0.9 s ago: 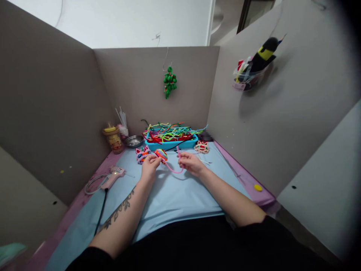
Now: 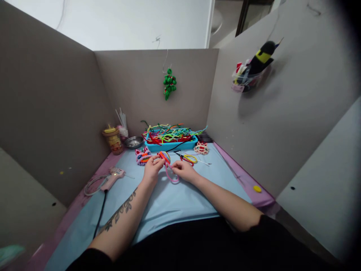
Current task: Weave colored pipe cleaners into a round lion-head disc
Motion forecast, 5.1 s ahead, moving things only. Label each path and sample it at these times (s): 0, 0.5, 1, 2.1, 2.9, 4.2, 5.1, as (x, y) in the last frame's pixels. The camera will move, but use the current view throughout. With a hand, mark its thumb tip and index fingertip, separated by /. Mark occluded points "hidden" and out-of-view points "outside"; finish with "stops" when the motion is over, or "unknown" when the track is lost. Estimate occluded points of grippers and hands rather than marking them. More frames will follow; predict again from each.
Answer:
multicolored woven pipe cleaner disc with pink tail: (164, 157) (164, 157) (165, 159) (166, 159) (166, 162) (170, 165) (159, 158)
left hand: (165, 160)/(160, 157) (165, 161)/(163, 158) (167, 162)/(166, 160) (167, 162)/(162, 159) (169, 162)/(164, 160) (172, 172)/(175, 170) (167, 161)/(164, 159)
right hand: (173, 170)/(172, 170) (173, 170)/(172, 171) (172, 169)/(171, 170) (173, 166)/(170, 168) (176, 164)/(173, 165) (178, 136)/(179, 139) (166, 161)/(166, 163)

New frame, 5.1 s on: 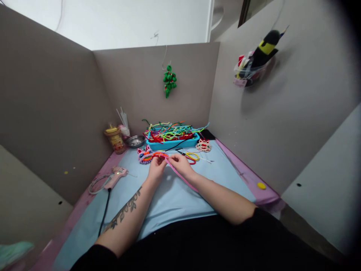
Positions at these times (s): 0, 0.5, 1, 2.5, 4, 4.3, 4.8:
multicolored woven pipe cleaner disc with pink tail: (161, 157) (163, 154) (165, 158) (170, 164) (175, 168) (169, 161) (167, 156)
left hand: (168, 159)/(165, 157) (168, 158)/(167, 156) (161, 154)/(164, 157) (173, 164)/(170, 161) (175, 170)/(173, 167) (170, 162)/(164, 159) (164, 159)/(157, 156)
right hand: (167, 159)/(168, 161) (169, 158)/(170, 160) (168, 159)/(168, 160) (171, 161)/(168, 159) (175, 157)/(178, 160) (173, 161)/(171, 165) (170, 168)/(165, 168)

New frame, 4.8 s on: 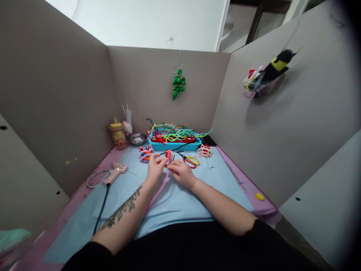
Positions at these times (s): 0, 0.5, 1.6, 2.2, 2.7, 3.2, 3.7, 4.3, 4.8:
multicolored woven pipe cleaner disc with pink tail: (170, 157) (171, 155) (167, 151) (167, 154) (166, 157) (168, 158) (166, 159) (162, 156) (167, 156)
left hand: (167, 159)/(160, 156) (172, 162)/(166, 155) (167, 157)/(161, 152) (165, 157)/(160, 153) (164, 156)/(159, 155) (163, 156)/(162, 155) (170, 162)/(168, 156) (171, 160)/(163, 154) (171, 160)/(167, 159)
right hand: (172, 169)/(167, 169) (175, 158)/(176, 159) (173, 158)/(175, 162) (169, 164)/(170, 167) (172, 162)/(173, 159) (172, 165)/(168, 159) (171, 163)/(170, 161) (173, 161)/(175, 160) (172, 162)/(173, 163)

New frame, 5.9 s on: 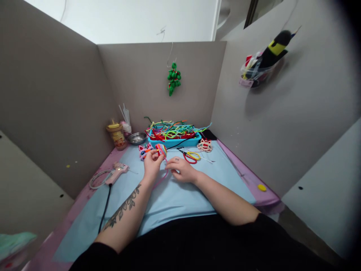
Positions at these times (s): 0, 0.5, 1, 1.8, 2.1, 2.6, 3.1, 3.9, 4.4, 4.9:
multicolored woven pipe cleaner disc with pink tail: (161, 151) (161, 153) (162, 152) (166, 152) (167, 152) (167, 152) (170, 155) (176, 163) (172, 157) (176, 161)
left hand: (165, 155)/(159, 152) (161, 154)/(158, 153) (163, 154)/(160, 154) (167, 155)/(164, 151) (169, 156)/(166, 152) (170, 157)/(168, 155) (172, 164)/(173, 161) (177, 171)/(178, 169) (176, 162)/(174, 160) (179, 165)/(177, 161)
right hand: (173, 171)/(165, 169) (166, 173)/(165, 175) (172, 164)/(171, 166) (169, 164)/(169, 165) (170, 163)/(170, 164) (172, 160)/(170, 158) (175, 158)/(172, 160) (194, 140)/(191, 141) (186, 145)/(186, 142) (176, 153)/(176, 154)

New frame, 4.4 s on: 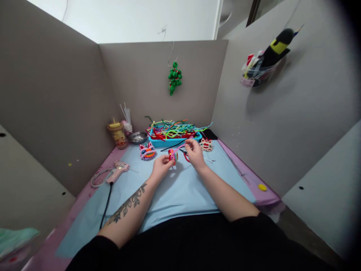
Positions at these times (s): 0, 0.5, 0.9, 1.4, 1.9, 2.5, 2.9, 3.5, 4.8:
multicolored woven pipe cleaner disc with pink tail: (173, 156) (176, 160) (178, 162) (175, 161) (174, 164) (169, 155) (167, 155) (169, 156) (175, 158)
right hand: (186, 144)/(186, 141) (176, 152)/(176, 153) (179, 150)/(178, 152) (180, 152)/(179, 155) (178, 153)/(177, 156) (173, 157)/(172, 158) (174, 158)/(173, 158) (174, 158)/(172, 154) (178, 151)/(177, 154)

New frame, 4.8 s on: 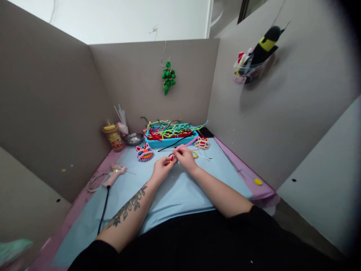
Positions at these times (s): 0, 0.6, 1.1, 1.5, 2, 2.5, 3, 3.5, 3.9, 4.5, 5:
left hand: (176, 161)/(174, 161) (175, 161)/(173, 160) (170, 157)/(168, 156) (166, 157)/(161, 154) (173, 162)/(170, 159) (174, 164)/(170, 154) (174, 167)/(168, 147) (171, 163)/(168, 147) (172, 163)/(169, 148) (173, 164)/(168, 153) (170, 162)/(164, 152)
right hand: (175, 151)/(174, 154) (177, 148)/(178, 152) (172, 157)/(170, 156) (168, 162)/(170, 152) (175, 157)/(173, 149) (179, 153)/(174, 150) (175, 154)/(172, 149) (168, 161)/(168, 158) (169, 158)/(169, 155) (169, 157)/(170, 158) (171, 160)/(168, 159)

